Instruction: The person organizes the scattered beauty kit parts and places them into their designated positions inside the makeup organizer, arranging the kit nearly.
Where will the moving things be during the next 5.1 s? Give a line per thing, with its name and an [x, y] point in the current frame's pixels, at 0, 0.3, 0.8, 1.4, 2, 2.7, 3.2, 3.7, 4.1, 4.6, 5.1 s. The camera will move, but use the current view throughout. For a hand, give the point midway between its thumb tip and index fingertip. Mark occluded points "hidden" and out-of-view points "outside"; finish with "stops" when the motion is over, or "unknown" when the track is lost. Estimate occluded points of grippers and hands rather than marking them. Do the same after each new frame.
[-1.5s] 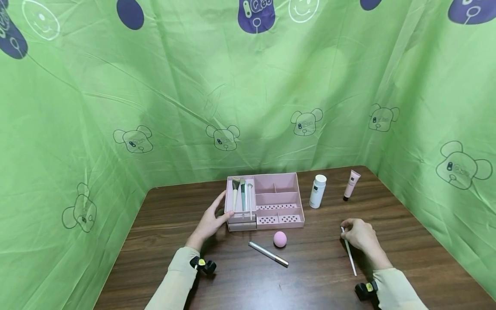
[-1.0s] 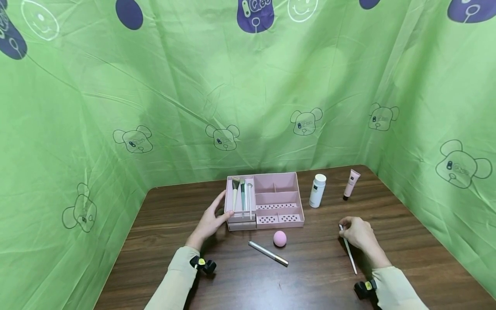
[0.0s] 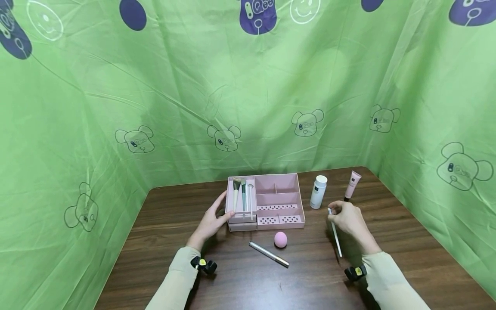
slim white makeup brush: [335, 232] [329, 226] [314, 213] [296, 202] [282, 192] [268, 186] [258, 183] [252, 184] [248, 190] [247, 197] [247, 197]
right hand: [330, 213] [325, 206] [311, 194] [293, 183] [279, 174] [264, 167] [256, 165] [250, 166] [246, 166] [247, 168] [250, 170]

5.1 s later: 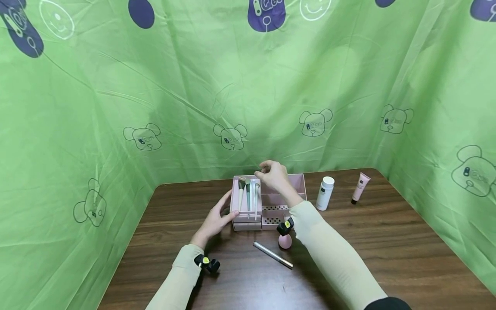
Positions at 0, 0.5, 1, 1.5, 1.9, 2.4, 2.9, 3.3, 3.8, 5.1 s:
right hand: [256, 170] [260, 175] [266, 185] [268, 203] [268, 217] [263, 235] [261, 241] [258, 247] [259, 254] [265, 257]

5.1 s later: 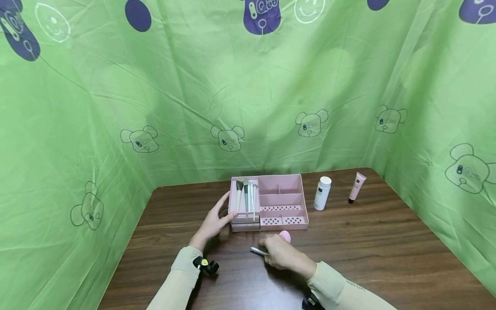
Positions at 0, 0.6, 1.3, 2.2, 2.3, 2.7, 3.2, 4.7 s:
silver cosmetic pen: [270, 257] [273, 240] [282, 217] [281, 203] [281, 203] [280, 200] [279, 208] hidden
right hand: [263, 257] [267, 239] [275, 219] [275, 204] [275, 203] [274, 200] [275, 198] [278, 204]

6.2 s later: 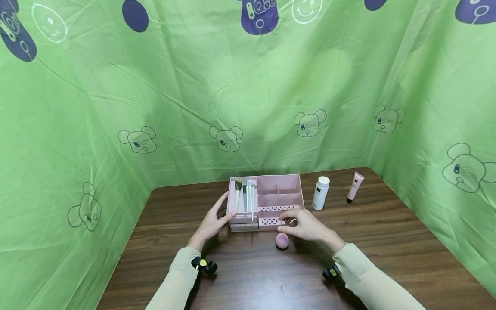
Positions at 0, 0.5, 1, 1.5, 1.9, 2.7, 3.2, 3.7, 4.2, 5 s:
pink makeup sponge: [282, 240] [282, 240] [282, 240] [282, 240] [282, 240] [279, 234] [277, 227] [274, 222] [272, 216] [272, 216]
right hand: [278, 226] [277, 231] [278, 237] [278, 243] [278, 243] [275, 236] [272, 229] [269, 223] [268, 219] [269, 217]

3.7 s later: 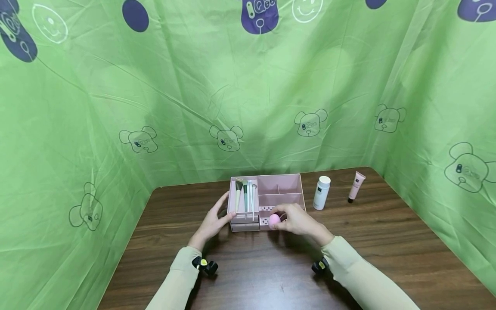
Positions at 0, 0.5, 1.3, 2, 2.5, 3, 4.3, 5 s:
right hand: [270, 223] [269, 219] [269, 217] [270, 218] [271, 217] [275, 211] [305, 186] [322, 176]

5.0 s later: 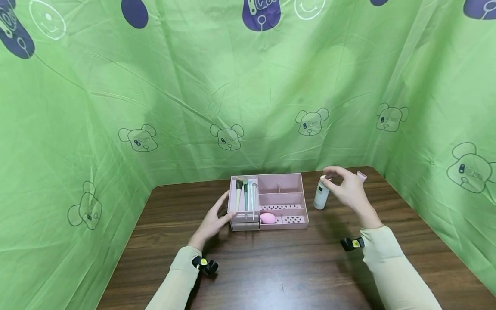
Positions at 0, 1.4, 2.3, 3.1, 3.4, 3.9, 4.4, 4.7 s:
pink tube with black cap: [359, 183] [359, 183] [359, 183] [357, 187] [357, 186] [356, 186] [351, 182] [348, 181]
right hand: [324, 176] [353, 166] [360, 168] [362, 174] [364, 178] [363, 178] [357, 173] [354, 172]

